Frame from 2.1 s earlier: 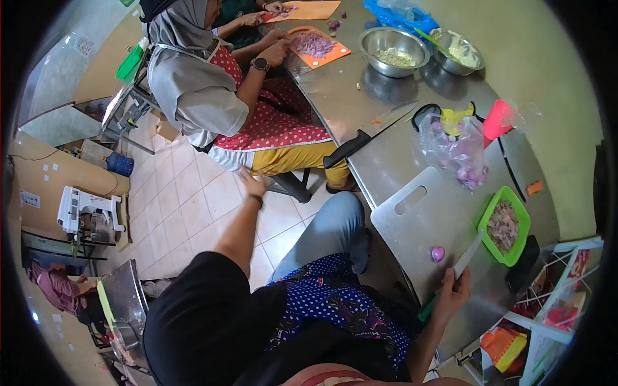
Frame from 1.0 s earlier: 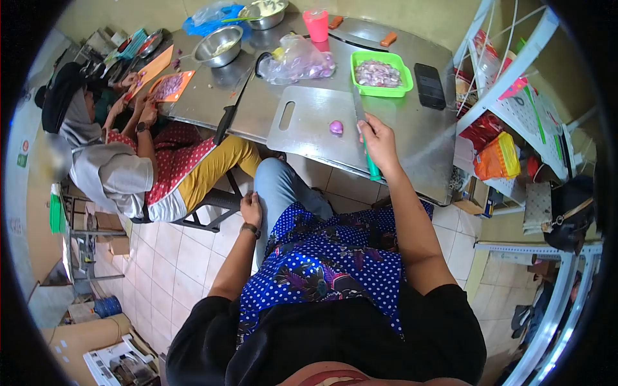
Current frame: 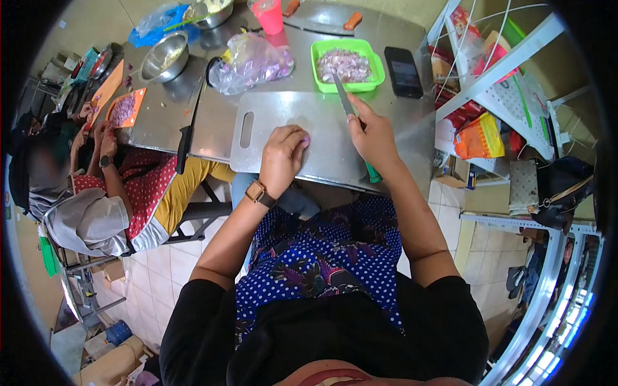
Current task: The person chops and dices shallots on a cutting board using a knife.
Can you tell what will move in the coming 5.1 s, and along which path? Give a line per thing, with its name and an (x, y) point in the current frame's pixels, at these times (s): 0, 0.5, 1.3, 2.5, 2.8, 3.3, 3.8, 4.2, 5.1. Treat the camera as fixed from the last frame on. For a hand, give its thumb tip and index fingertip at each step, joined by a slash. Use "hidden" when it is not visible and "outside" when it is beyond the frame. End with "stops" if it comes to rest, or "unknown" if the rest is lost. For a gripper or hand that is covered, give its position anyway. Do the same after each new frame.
green-handled knife: (354, 125) (337, 161) (331, 169) (323, 160) (331, 171) (329, 166) (323, 162) (329, 168) (327, 169)
right hand: (351, 119)/(348, 99) (338, 165)/(331, 142) (329, 174)/(321, 149) (323, 166)/(317, 141) (330, 176)/(323, 151) (326, 173)/(323, 147) (322, 168)/(318, 141) (326, 175)/(324, 150) (325, 174)/(322, 147)

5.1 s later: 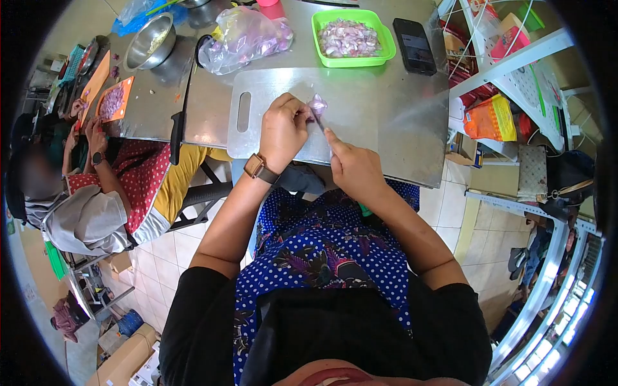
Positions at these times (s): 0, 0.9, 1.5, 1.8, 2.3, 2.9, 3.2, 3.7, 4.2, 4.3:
green-handled knife: (334, 152) (325, 136) (333, 143) (329, 143) (324, 136) (325, 138) (321, 135) (344, 144) (334, 133) (338, 144)
left hand: (303, 114)/(304, 112) (302, 113)/(302, 110) (302, 112)/(303, 110) (302, 114)/(303, 110) (301, 112)/(302, 109) (299, 114)/(301, 110) (300, 114)/(302, 110) (308, 116)/(312, 112) (312, 112)/(317, 108) (312, 112)/(317, 108)
right hand: (332, 157)/(328, 128) (323, 143)/(315, 115) (332, 147)/(326, 121) (326, 148)/(320, 121) (322, 143)/(315, 116) (321, 147)/(315, 116) (321, 142)/(312, 113) (344, 146)/(334, 122) (333, 139)/(327, 115) (337, 148)/(332, 123)

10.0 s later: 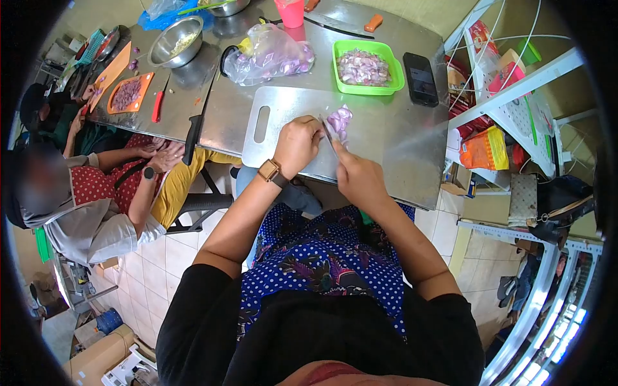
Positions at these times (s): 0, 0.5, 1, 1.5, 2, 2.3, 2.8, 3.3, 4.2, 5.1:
right hand: (341, 167)/(336, 142) (337, 164)/(332, 141) (338, 170)/(334, 145) (338, 170)/(335, 145) (334, 164)/(330, 139) (338, 172)/(334, 147) (333, 169)/(330, 144) (332, 166)/(329, 141) (330, 162)/(326, 138) (335, 168)/(331, 143)

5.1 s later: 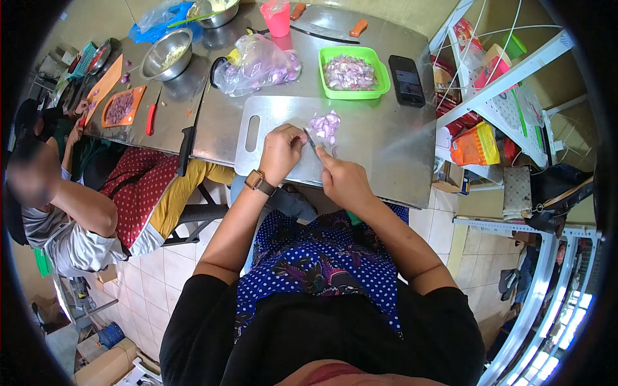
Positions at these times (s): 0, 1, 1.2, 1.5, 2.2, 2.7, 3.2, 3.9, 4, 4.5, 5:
green-handled knife: (326, 168) (320, 164) (321, 165) (333, 181) (319, 165) (333, 165) (332, 172) (328, 168) (330, 172) (336, 183) (329, 177)
peeled purple shallot: hidden hidden hidden hidden hidden (223, 59) (304, 144) (310, 151) stops
left hand: (300, 141)/(303, 137) (298, 140)/(301, 136) (299, 140)/(300, 136) (239, 90)/(244, 81) (252, 74)/(251, 70) (229, 66)/(229, 58) (303, 144)/(305, 139) (308, 150)/(309, 147) stops
right hand: (325, 173)/(320, 148) (320, 166)/(313, 145) (319, 167)/(313, 145) (333, 181)/(325, 162) (318, 170)/(307, 149) (334, 170)/(326, 149) (333, 177)/(325, 156) (328, 176)/(323, 152) (328, 177)/(323, 153) (333, 188)/(327, 164) (329, 185)/(323, 159)

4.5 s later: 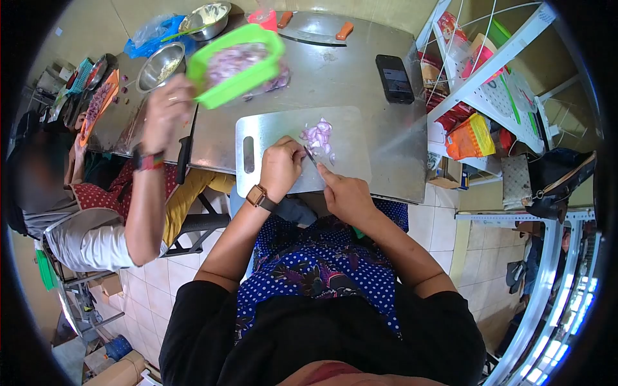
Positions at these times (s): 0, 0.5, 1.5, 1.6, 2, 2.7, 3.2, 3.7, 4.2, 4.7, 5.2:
green-handled knife: (328, 182) (322, 177) (324, 183) (327, 185) (326, 186) (318, 175) (326, 176) (325, 175) (317, 170) (320, 174) (322, 177)
right hand: (326, 188)/(319, 164) (322, 185)/(315, 160) (324, 188)/(316, 164) (326, 189)/(317, 165) (325, 190)/(316, 165) (318, 183)/(311, 159) (327, 179)/(319, 157) (323, 182)/(317, 158) (318, 176)/(313, 153) (320, 181)/(313, 157) (321, 180)/(314, 157)

